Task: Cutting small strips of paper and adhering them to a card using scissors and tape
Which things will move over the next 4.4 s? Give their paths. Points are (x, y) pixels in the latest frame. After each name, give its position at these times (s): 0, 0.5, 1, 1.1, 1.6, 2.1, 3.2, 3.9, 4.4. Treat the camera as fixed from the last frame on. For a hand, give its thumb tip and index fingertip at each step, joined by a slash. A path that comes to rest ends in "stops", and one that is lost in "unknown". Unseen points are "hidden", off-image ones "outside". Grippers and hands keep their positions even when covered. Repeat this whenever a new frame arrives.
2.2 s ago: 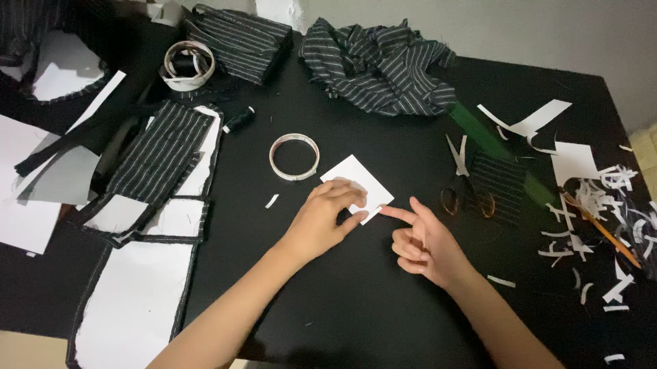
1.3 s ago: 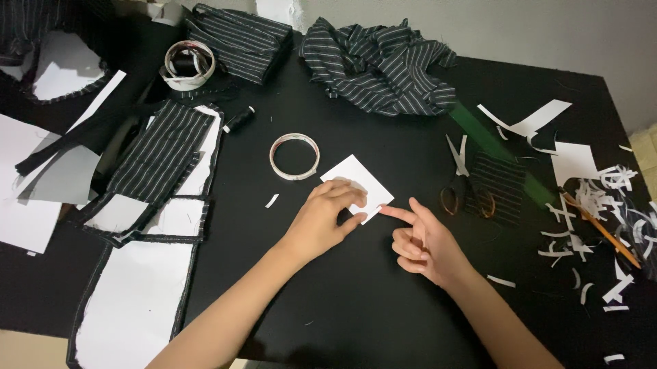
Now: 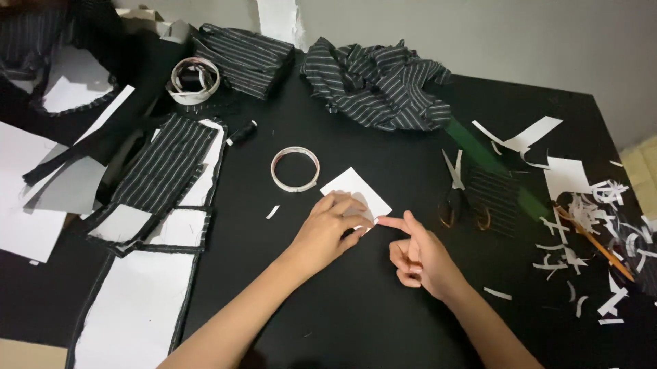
small white card: (355, 201) (355, 202) (355, 206) (357, 205) (356, 203) (356, 203) (356, 203) (371, 219) (373, 222)
scissors with black and orange handles: (458, 187) (458, 187) (455, 192) (459, 187) (389, 224) (386, 227) (459, 192) stops
small white tape strip: (459, 160) (459, 160) (459, 160) (456, 157) (352, 193) (338, 198) (398, 224) (384, 231) (375, 244)
left hand: (363, 234)/(367, 229) (366, 230)/(372, 224) (377, 238)/(377, 208) (367, 225)/(370, 197) (341, 194)/(344, 181) (343, 199)/(343, 198) (369, 223)/(388, 223) (366, 235)/(375, 234) (370, 239)/(383, 235)
right hand: (405, 211)/(378, 224) (469, 192)/(456, 181) (443, 210)/(475, 201) (449, 209)/(478, 195) (401, 253)/(401, 218) (400, 255)/(398, 224) (409, 224)/(409, 222) (420, 207)/(388, 232) (412, 212)/(382, 242)

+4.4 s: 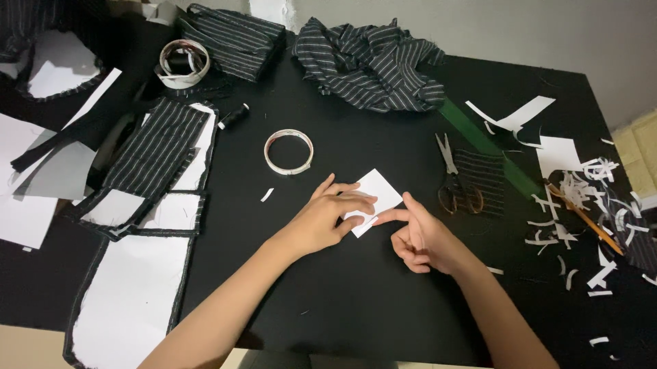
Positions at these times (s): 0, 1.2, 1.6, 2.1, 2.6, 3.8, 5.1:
thin roll of white tape: (288, 152) (288, 152) (288, 152) (288, 152) (288, 152) (288, 152) (346, 193)
left hand: (364, 220)/(377, 216) (367, 225)/(375, 215) (366, 229)/(374, 216) (367, 231)/(367, 223) (363, 231)/(366, 230) (320, 174)/(331, 158) (348, 187)/(354, 185)
right hand: (405, 192)/(376, 225) (400, 195)/(374, 226) (400, 195)/(374, 226) (400, 196)/(372, 227) (403, 196)/(375, 225) (463, 165)/(432, 210) (502, 157)/(494, 166)

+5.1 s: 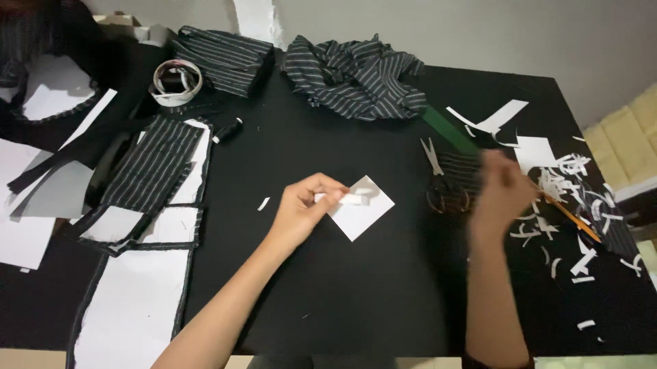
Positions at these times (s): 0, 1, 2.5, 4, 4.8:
scissors with black and orange handles: (438, 172) (438, 172) (382, 187) (428, 166) (367, 201)
thin roll of white tape: (342, 198) (343, 176) (313, 172) (273, 163) (275, 162)
small white tape strip: hidden hidden (326, 158) (422, 131) (337, 195)
left hand: (343, 192)/(348, 190) (355, 202)/(359, 186) (317, 172)/(323, 165) (301, 173)/(302, 157) (332, 197)/(331, 191)
right hand: (483, 158)/(477, 167) (370, 193)/(372, 180) (365, 220)/(390, 221) (417, 178)/(440, 167) (385, 212)/(379, 182)

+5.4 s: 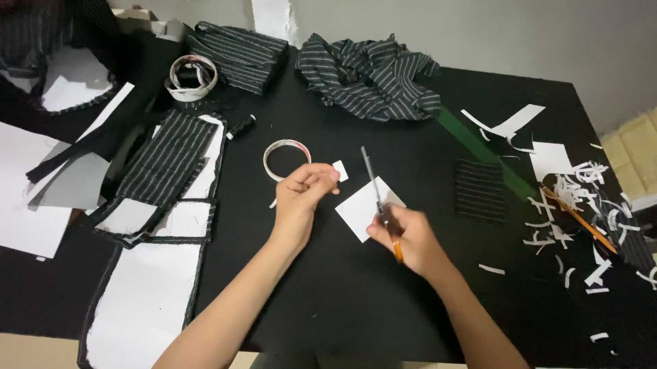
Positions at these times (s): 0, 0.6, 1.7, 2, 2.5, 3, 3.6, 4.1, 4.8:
scissors with black and orange handles: (380, 208) (365, 214) (373, 212) (369, 214) stops
small white tape strip: (340, 171) (347, 178) (321, 163) (343, 177) (343, 178) (343, 179) (337, 174) (344, 178) (343, 178)
left hand: (336, 176)/(335, 168) (348, 182)/(345, 175) (319, 167)/(317, 163) (340, 182)/(340, 176) (341, 182)/(341, 176) (341, 182)/(341, 177) (334, 178)/(335, 173) (341, 180)/(341, 176) (340, 179)/(340, 173)
right hand: (365, 230)/(376, 233) (353, 236)/(372, 246) (356, 233)/(379, 244) (354, 236)/(376, 247) (351, 235)/(373, 247) (350, 234)/(376, 248) stops

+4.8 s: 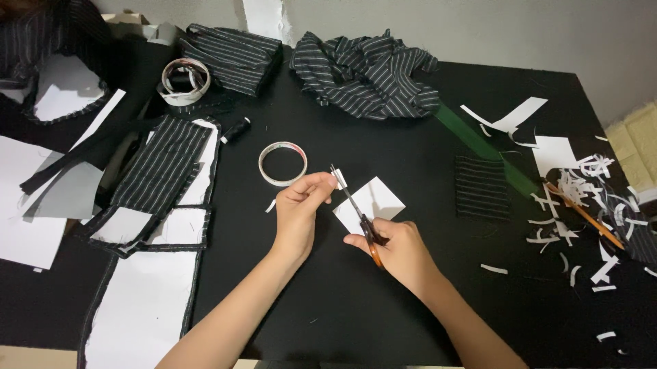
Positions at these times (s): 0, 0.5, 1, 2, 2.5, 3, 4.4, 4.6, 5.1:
small white card: (370, 209) (370, 209) (370, 209) (370, 209) (366, 201) (350, 189) stops
scissors with black and orange handles: (363, 216) (361, 219) (424, 180) (435, 175) stops
small white tape strip: (338, 179) (336, 180) (322, 172) (364, 216) (387, 188) (363, 212) (367, 213) (368, 213) hidden
small white tape strip: hidden hidden (417, 136) (424, 149) stops
left hand: (335, 181)/(334, 175) (334, 182)/(335, 178) (317, 175)/(318, 172) (354, 193)/(364, 221) (349, 216)/(351, 205) (350, 214)/(355, 204) (347, 221)/(365, 218) stops
right hand: (348, 236)/(377, 251) (343, 244)/(373, 256) (403, 201)/(426, 209) (371, 221)/(369, 218) (411, 191)/(385, 197) (403, 196)/(375, 213) (406, 194)/(377, 213) (408, 191)/(377, 213) (430, 182)/(403, 189)

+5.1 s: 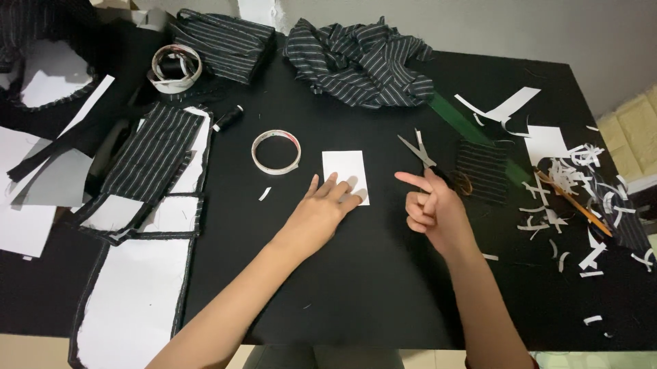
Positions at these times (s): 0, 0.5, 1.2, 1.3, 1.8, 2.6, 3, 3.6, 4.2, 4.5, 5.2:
scissors with black and orange handles: (429, 163) (429, 163) (401, 178) (386, 186) (384, 185) (410, 171) stops
small white tape strip: (419, 137) (419, 137) (368, 161) (353, 174) (349, 170) (361, 186) (373, 181) (365, 193) (358, 198) stops
left hand: (342, 209)/(360, 205) (340, 212)/(360, 208) (340, 179)/(350, 161) (345, 181)/(351, 166) (348, 181)/(351, 179) (343, 187)/(359, 185) (331, 194)/(356, 168) (346, 191)/(351, 186) (346, 194)/(354, 189) (346, 195)/(353, 193) (341, 199)/(350, 202)
right hand: (426, 170)/(398, 179) (448, 166)/(424, 173) (399, 185)/(403, 176) (386, 193)/(386, 185) (387, 193)/(387, 185) (373, 192)/(375, 172) (383, 184)/(379, 182) (396, 178)/(375, 201) stops

